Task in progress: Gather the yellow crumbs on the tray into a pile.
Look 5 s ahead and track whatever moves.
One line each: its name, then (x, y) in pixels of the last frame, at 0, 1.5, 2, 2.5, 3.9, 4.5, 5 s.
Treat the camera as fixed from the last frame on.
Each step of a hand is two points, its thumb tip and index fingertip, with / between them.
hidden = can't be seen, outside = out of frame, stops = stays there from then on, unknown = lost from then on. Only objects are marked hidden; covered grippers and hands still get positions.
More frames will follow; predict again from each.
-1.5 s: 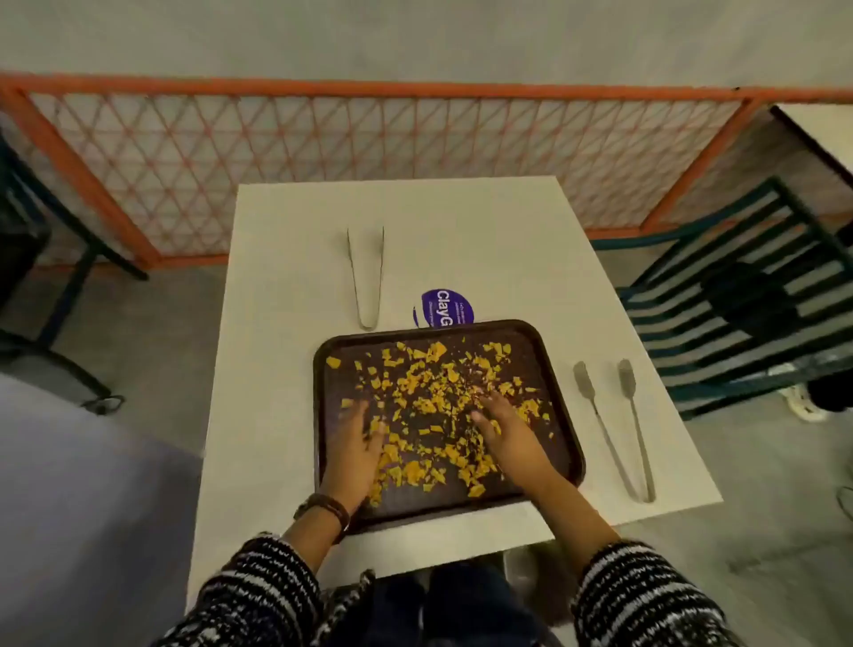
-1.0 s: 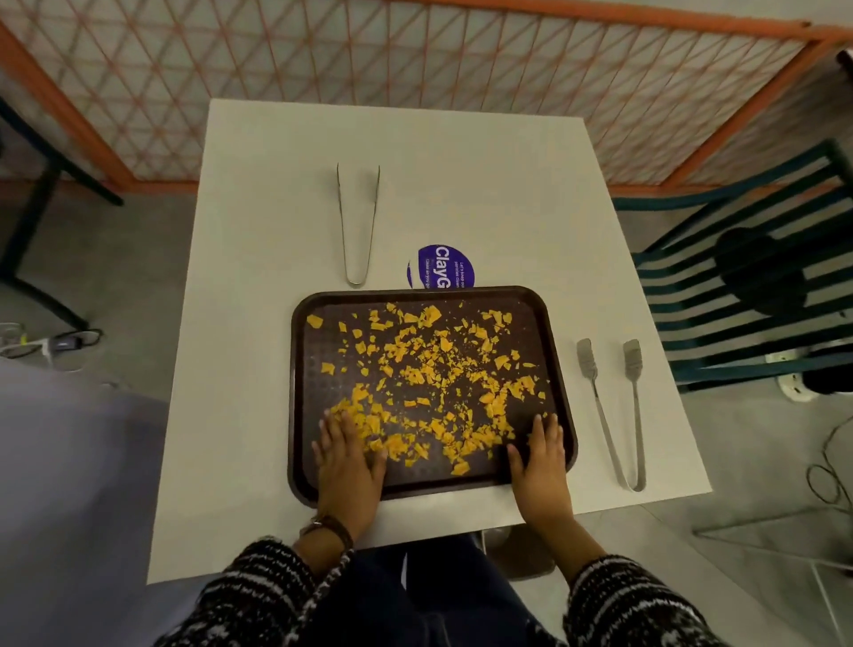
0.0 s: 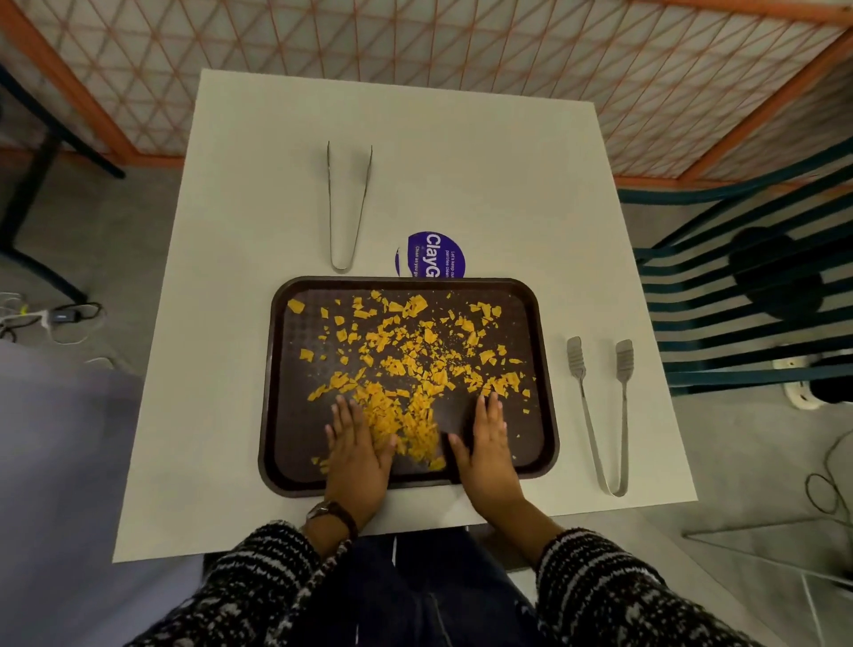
left hand: (393, 430)/(348, 398) (403, 404)/(376, 362) (335, 445)/(303, 377) (347, 461)/(331, 358) (385, 477)/(371, 368) (386, 450)/(347, 357) (385, 451)/(335, 374)
right hand: (450, 432)/(482, 394) (490, 414)/(519, 383) (425, 407)/(445, 363) (488, 443)/(528, 414) (425, 458)/(473, 437) (446, 470)/(480, 391) (398, 461)/(426, 374)

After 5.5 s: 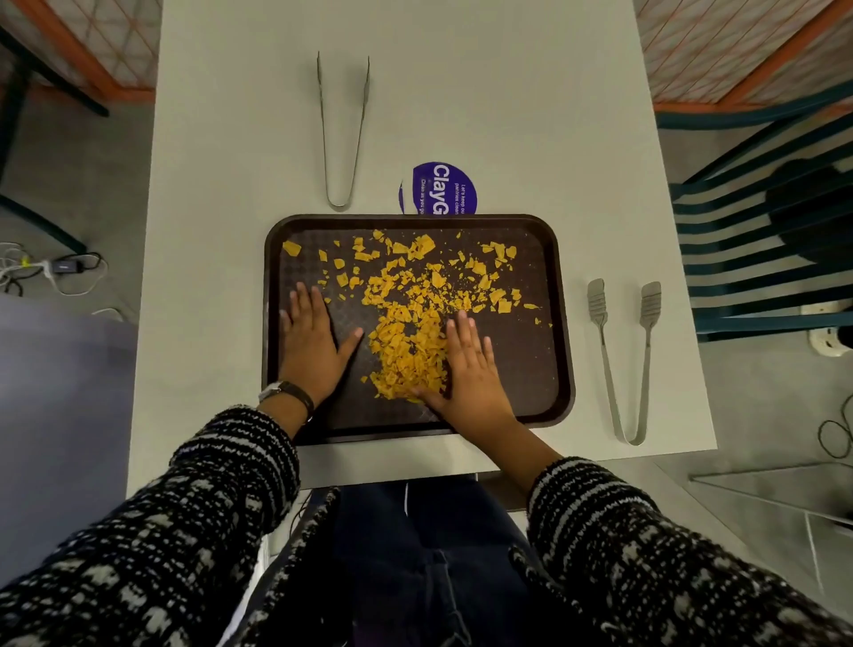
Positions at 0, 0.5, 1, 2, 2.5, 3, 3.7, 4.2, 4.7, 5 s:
left hand: (359, 327)/(311, 287) (396, 348)/(358, 298) (375, 335)/(335, 293) (357, 299)/(312, 264) (393, 305)/(360, 262) (345, 282)/(306, 242) (394, 306)/(369, 258) (396, 268)/(368, 230) (361, 272)/(333, 234) (390, 262)/(361, 227)
right hand: (411, 385)/(453, 317) (482, 333)/(532, 299) (458, 336)/(495, 293) (484, 329)/(519, 297) (455, 330)/(480, 287) (420, 340)/(440, 294) (463, 298)/(495, 263) (484, 293)/(509, 258) (423, 292)/(449, 248) (465, 283)/(491, 245)

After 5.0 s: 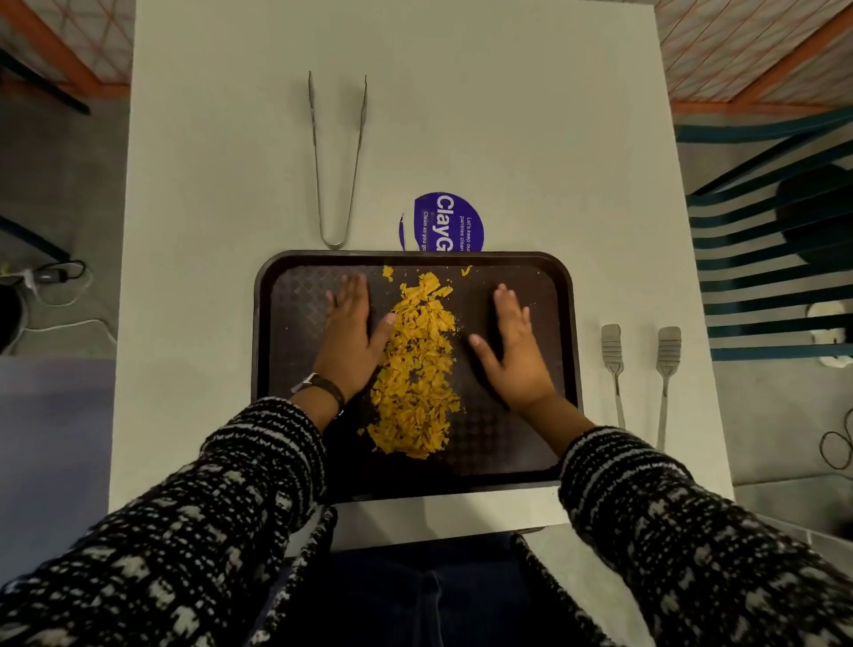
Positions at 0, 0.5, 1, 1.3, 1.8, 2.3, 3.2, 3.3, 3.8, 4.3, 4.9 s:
yellow crumbs: (416, 370) (410, 373) (407, 376) (406, 382) (406, 383) (402, 388) (405, 386) (404, 384) (405, 393) (405, 383) (408, 385)
left hand: (389, 309)/(358, 269) (401, 351)/(382, 300) (408, 319)/(389, 270) (396, 332)/(386, 289) (386, 326)/(369, 280) (358, 308)/(337, 266) (397, 332)/(394, 287) (385, 323)/(380, 277) (414, 327)/(418, 285) (326, 323)/(304, 281) (391, 369)/(358, 323)
right hand: (471, 333)/(499, 289) (413, 327)/(438, 275) (439, 311)/(454, 263) (413, 317)/(427, 269) (434, 319)/(445, 274) (402, 350)/(408, 300) (422, 318)/(422, 281) (448, 307)/(451, 271) (415, 339)/(419, 298) (463, 331)/(487, 293) (478, 344)/(505, 307)

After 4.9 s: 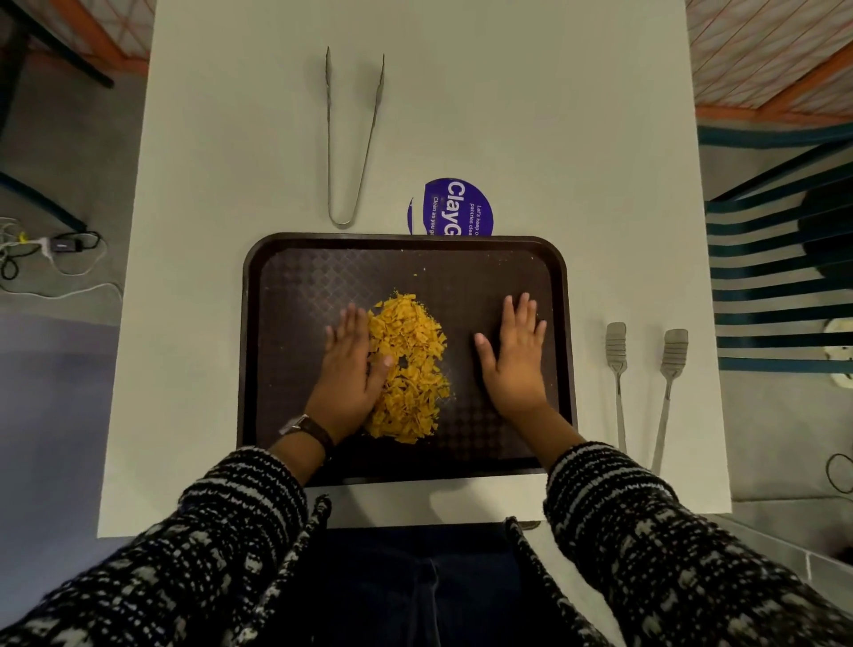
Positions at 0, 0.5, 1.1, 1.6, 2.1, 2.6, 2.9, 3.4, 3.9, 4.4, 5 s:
left hand: (390, 352)/(361, 304) (322, 321)/(280, 287) (344, 339)/(308, 298) (327, 333)/(289, 294) (385, 350)/(357, 303) (333, 318)/(290, 282) (377, 362)/(356, 315) (351, 329)/(326, 286) (356, 337)/(331, 291) stops
right hand: (480, 333)/(510, 298) (446, 306)/(465, 267) (446, 325)/(455, 286) (410, 356)/(432, 310) (431, 312)/(453, 273) (402, 297)/(408, 259) (392, 306)/(395, 265) (469, 291)/(491, 259) (468, 302)/(487, 267) (420, 315)/(431, 269) (478, 315)/(493, 279)

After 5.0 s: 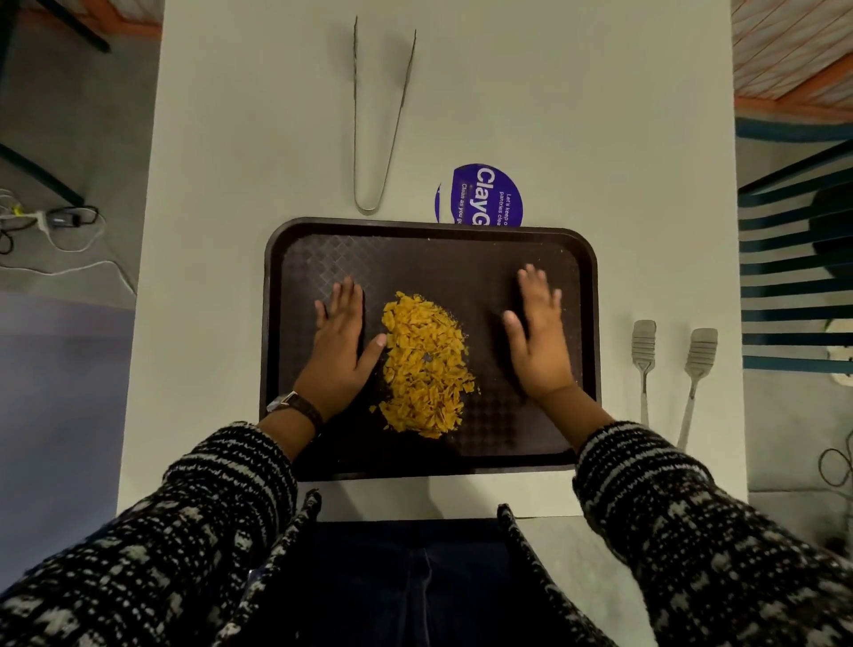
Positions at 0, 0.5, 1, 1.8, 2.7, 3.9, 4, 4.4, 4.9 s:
yellow crumbs: (426, 364) (418, 366) (422, 364) (413, 371) (428, 368) (416, 359) (417, 358) (412, 350) (426, 354)
left hand: (384, 333)/(357, 281) (384, 333)/(358, 282) (377, 327)/(355, 280) (345, 405)/(310, 357) (423, 401)/(374, 362) (352, 342)/(312, 305) (342, 333)/(302, 300) (376, 338)/(341, 298) (386, 334)/(355, 291)
right hand: (508, 309)/(523, 272) (442, 334)/(471, 293) (471, 361)/(519, 336) (377, 441)/(413, 348) (438, 455)/(479, 353) (400, 405)/(461, 315) (399, 426)/(458, 331) (381, 390)/(436, 319) (430, 386)/(483, 347)

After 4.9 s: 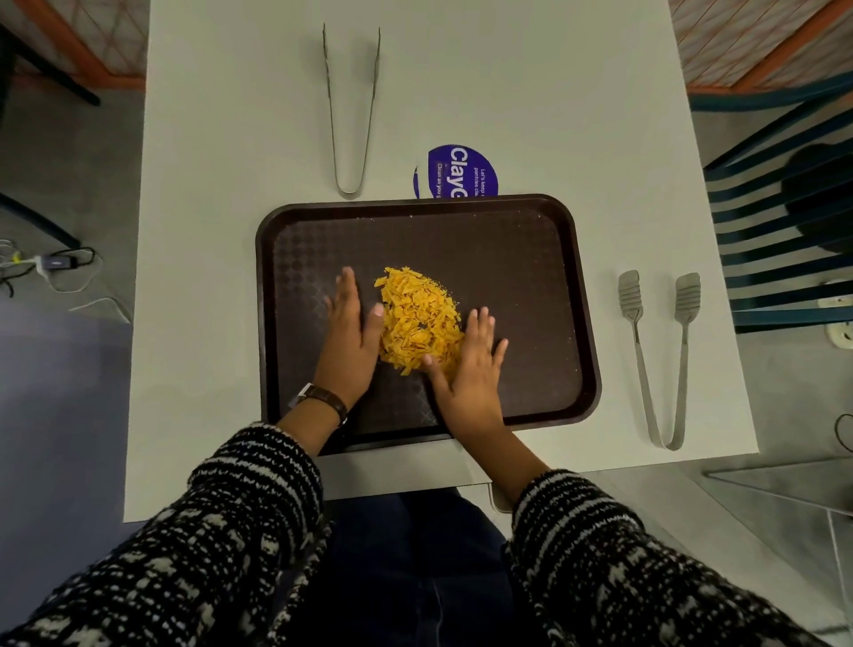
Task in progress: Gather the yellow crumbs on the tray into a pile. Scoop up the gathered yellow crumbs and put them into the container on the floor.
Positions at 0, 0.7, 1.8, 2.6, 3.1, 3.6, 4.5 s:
yellow crumbs: (418, 320) (424, 330) (430, 305) (426, 339) (492, 450) (584, 551) (536, 465)
left hand: (378, 302)/(344, 266) (411, 300)/(407, 267) (424, 306)/(418, 280) (409, 314)/(422, 294) (477, 420)/(496, 397) (579, 527)/(592, 516) (542, 467)/(544, 471)
right hand: (426, 351)/(474, 310) (427, 302)/(446, 268) (448, 302)/(431, 287) (444, 322)/(426, 299) (518, 432)/(500, 409) (599, 535)/(582, 512) (564, 475)/(537, 466)

